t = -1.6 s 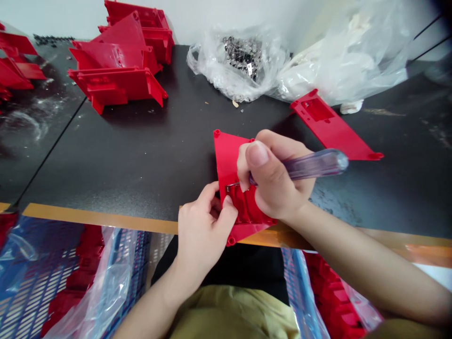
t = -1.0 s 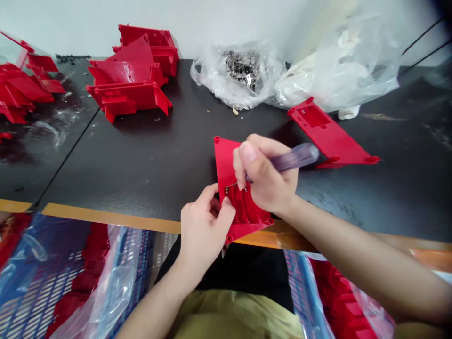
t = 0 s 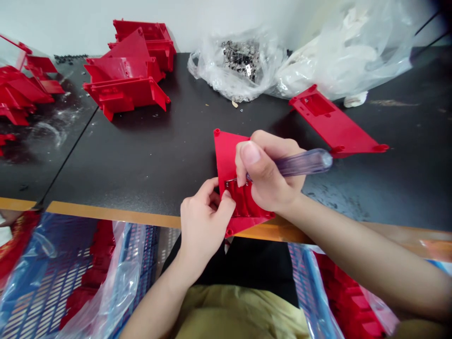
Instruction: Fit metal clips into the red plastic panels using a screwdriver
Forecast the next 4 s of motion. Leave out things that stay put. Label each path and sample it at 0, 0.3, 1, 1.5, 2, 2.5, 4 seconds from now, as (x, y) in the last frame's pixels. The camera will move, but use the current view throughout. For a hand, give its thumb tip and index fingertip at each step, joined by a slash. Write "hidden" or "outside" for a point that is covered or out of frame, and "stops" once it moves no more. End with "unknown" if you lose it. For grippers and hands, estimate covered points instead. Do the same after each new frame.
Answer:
screwdriver with clear purple handle: (282, 168) (286, 169) (279, 169) (284, 150) (288, 161) (283, 147) (292, 161)
right hand: (239, 149)/(257, 181) (243, 149)/(258, 181) (237, 148)/(259, 182) (242, 130)/(254, 173) (247, 139)/(259, 181) (247, 124)/(252, 171) (252, 133)/(257, 181)

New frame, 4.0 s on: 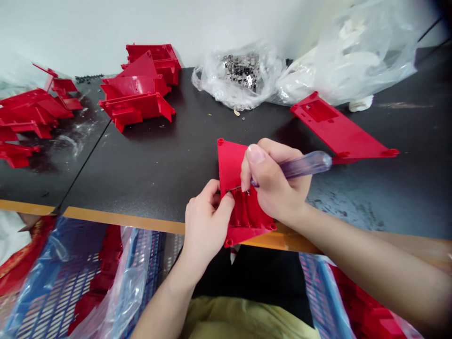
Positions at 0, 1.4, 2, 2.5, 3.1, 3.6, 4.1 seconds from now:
screwdriver with clear purple handle: (286, 170) (264, 169) (276, 170) (271, 172) (271, 177) (273, 189) hidden
right hand: (247, 145)/(256, 188) (225, 148)/(242, 187) (235, 148)/(248, 189) (230, 153)/(248, 188) (234, 154)/(250, 188) (227, 168)/(248, 191) unknown

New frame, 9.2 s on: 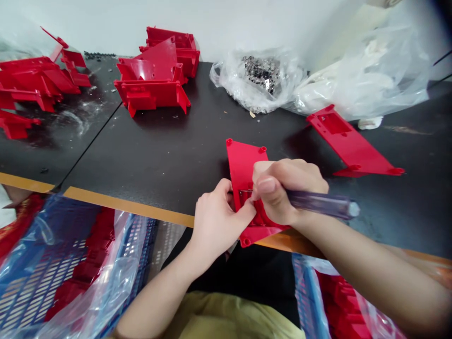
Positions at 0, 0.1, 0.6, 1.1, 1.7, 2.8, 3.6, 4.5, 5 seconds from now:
screwdriver with clear purple handle: (295, 199) (295, 201) (290, 198) (295, 199) (298, 185) (280, 204) (365, 152) (332, 171) (354, 172)
left hand: (251, 200)/(242, 201) (251, 201)/(240, 202) (251, 201)/(238, 202) (252, 202)/(238, 202) (248, 200)/(238, 200) (253, 201)/(236, 207) (248, 199)/(241, 200) stops
right hand: (246, 183)/(267, 202) (251, 186)/(268, 202) (251, 182)/(263, 202) (254, 180)/(263, 202) (258, 164)/(273, 197) (225, 197)/(261, 207) (369, 107)/(322, 167) (294, 154)/(305, 184) (314, 155)/(318, 190)

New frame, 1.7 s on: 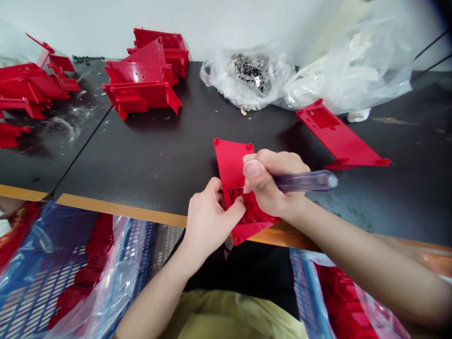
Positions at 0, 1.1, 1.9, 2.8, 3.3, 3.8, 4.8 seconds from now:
screwdriver with clear purple handle: (281, 183) (262, 201) (338, 148) (313, 167) (332, 167) (312, 178) (323, 162)
right hand: (242, 164)/(260, 195) (209, 198)/(248, 206) (336, 105)/(303, 164) (277, 152)/(291, 181) (294, 153)/(302, 186) (272, 162)/(285, 190) (302, 141)/(291, 176)

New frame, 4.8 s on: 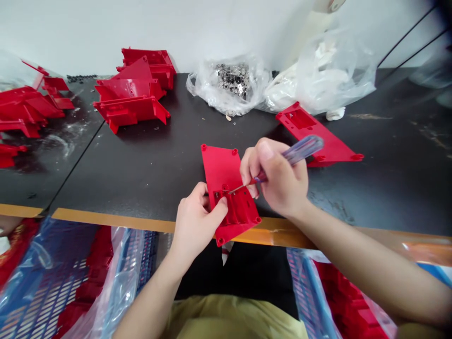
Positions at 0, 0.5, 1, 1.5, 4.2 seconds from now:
screwdriver with clear purple handle: (279, 165) (271, 173) (260, 169) (258, 159) (250, 151)
left hand: (224, 198)/(219, 199) (225, 199)/(219, 201) (225, 199)/(220, 201) (224, 198)/(219, 200) (215, 192)/(216, 201)
right hand: (258, 147)/(259, 178) (242, 158)/(251, 184) (230, 154)/(247, 180) (240, 147)/(246, 170) (223, 134)/(242, 169)

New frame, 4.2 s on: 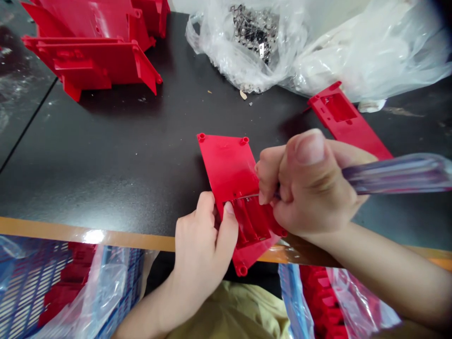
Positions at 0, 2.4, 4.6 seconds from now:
screwdriver with clear purple handle: (346, 180) hidden (392, 219)

